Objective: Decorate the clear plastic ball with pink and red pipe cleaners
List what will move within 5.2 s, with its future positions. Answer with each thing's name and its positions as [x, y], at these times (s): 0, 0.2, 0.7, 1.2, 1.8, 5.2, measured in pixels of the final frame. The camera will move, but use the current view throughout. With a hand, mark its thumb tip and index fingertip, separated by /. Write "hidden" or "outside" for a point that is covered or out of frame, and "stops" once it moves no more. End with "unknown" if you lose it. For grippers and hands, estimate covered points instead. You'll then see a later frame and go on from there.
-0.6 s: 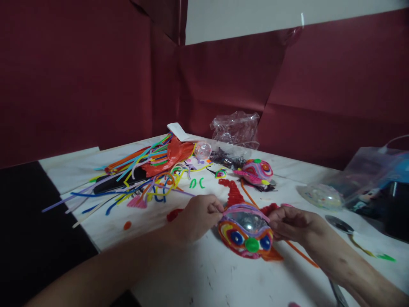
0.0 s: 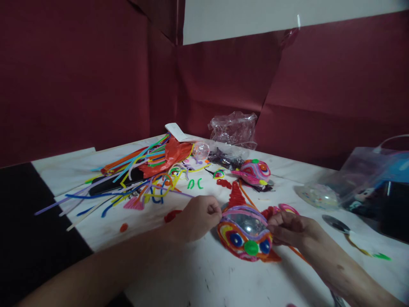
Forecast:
left hand: [218, 217]/[219, 220] [225, 208]/[221, 210] [245, 214]/[235, 205] [241, 213]/[235, 203] [222, 199]/[223, 199] [212, 203]/[214, 206]
right hand: [264, 225]/[269, 231] [263, 225]/[268, 232] [257, 221]/[266, 233] [257, 223]/[266, 235] [262, 221]/[266, 230] [278, 226]/[275, 231]

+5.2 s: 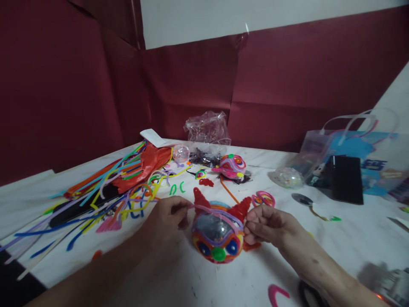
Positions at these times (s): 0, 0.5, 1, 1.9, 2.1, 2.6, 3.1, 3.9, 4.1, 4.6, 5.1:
clear plastic ball with colorful face and red horns: [218, 233] [218, 235] [220, 235] [210, 228] [211, 228] [207, 228] [207, 228] [209, 229] [209, 230] [212, 234] [214, 234]
pink pipe cleaner: [219, 212] [220, 211] [222, 211] [213, 205] [213, 207] [209, 206] [209, 206] [211, 208] [211, 209] [214, 213] [218, 215]
left hand: [190, 208]/[194, 210] [195, 213]/[192, 221] [202, 208]/[201, 215] [191, 212]/[190, 215] [189, 215]/[188, 217] [186, 214]/[184, 217] [185, 213]/[183, 218] [185, 215]/[185, 221] [184, 218]/[184, 222] [210, 214]/[214, 211] [207, 214]/[205, 219]
right hand: [246, 220]/[249, 223] [246, 216]/[246, 228] [242, 231]/[247, 234] [227, 225]/[223, 224] [228, 230]/[224, 227] [225, 227]/[229, 228] [229, 222]/[224, 227] [223, 222]/[236, 238] [225, 220]/[235, 237] [224, 223]/[243, 237] [228, 221]/[238, 239]

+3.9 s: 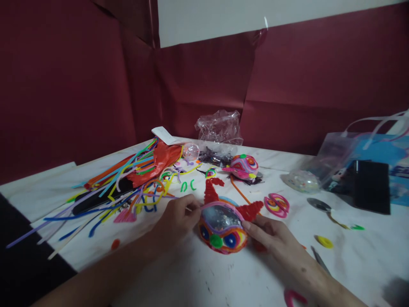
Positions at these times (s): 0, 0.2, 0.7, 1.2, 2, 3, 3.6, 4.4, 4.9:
clear plastic ball with colorful face and red horns: [224, 226] [224, 227] [227, 231] [230, 231] [230, 234] [228, 234] stops
pink pipe cleaner: [226, 206] [226, 207] [230, 211] [234, 213] [237, 217] [240, 224] [241, 226] stops
left hand: [200, 211]/[200, 217] [198, 213]/[199, 217] [227, 212]/[230, 209] [223, 212]/[221, 216] [224, 212]/[224, 215] [232, 214]/[227, 211] [234, 217]/[229, 212] [236, 215]/[230, 211] [240, 218]/[233, 213]
right hand: [240, 220]/[252, 237] [242, 218]/[250, 236] [240, 221]/[258, 237] [245, 220]/[253, 239] [243, 225]/[261, 243] [240, 228]/[252, 242] [241, 233]/[250, 246] [247, 229]/[255, 245] [243, 234]/[255, 245]

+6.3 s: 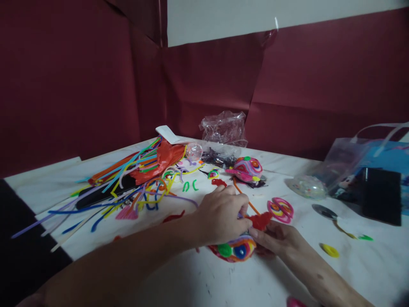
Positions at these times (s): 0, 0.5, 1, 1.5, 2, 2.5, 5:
clear plastic ball with colorful face and red horns: [235, 240] [230, 234] [228, 232] [228, 233] [227, 233] [226, 234] [232, 242]
pink pipe cleaner: [245, 223] [241, 219] [235, 215] [233, 215] [233, 214] [231, 216] [236, 224]
left hand: [248, 222]/[241, 216] [243, 218]/[240, 207] [233, 214]/[234, 205] [229, 214]/[228, 213] [226, 212]/[227, 214] [225, 214]/[224, 212] [231, 222]/[234, 214]
right hand: [247, 225]/[255, 238] [241, 220]/[241, 225] [240, 224]/[253, 236] [241, 225]/[246, 237] [241, 225]/[250, 241] [240, 224]/[236, 215] unknown

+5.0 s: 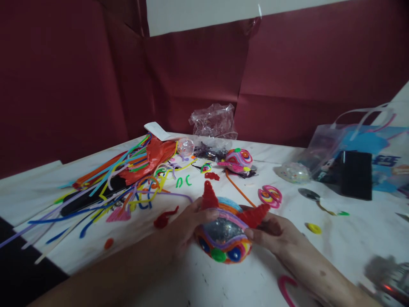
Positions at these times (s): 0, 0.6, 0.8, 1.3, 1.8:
clear plastic ball with colorful face and red horns: [224, 233] [220, 231] [220, 232] [215, 229] [210, 229]
pink pipe cleaner: [228, 215] [223, 213] [225, 214] [217, 210] [216, 213]
left hand: [222, 213]/[226, 205] [223, 213]/[222, 200] [228, 214]/[228, 199] [212, 209]/[209, 172] [202, 211]/[220, 215]

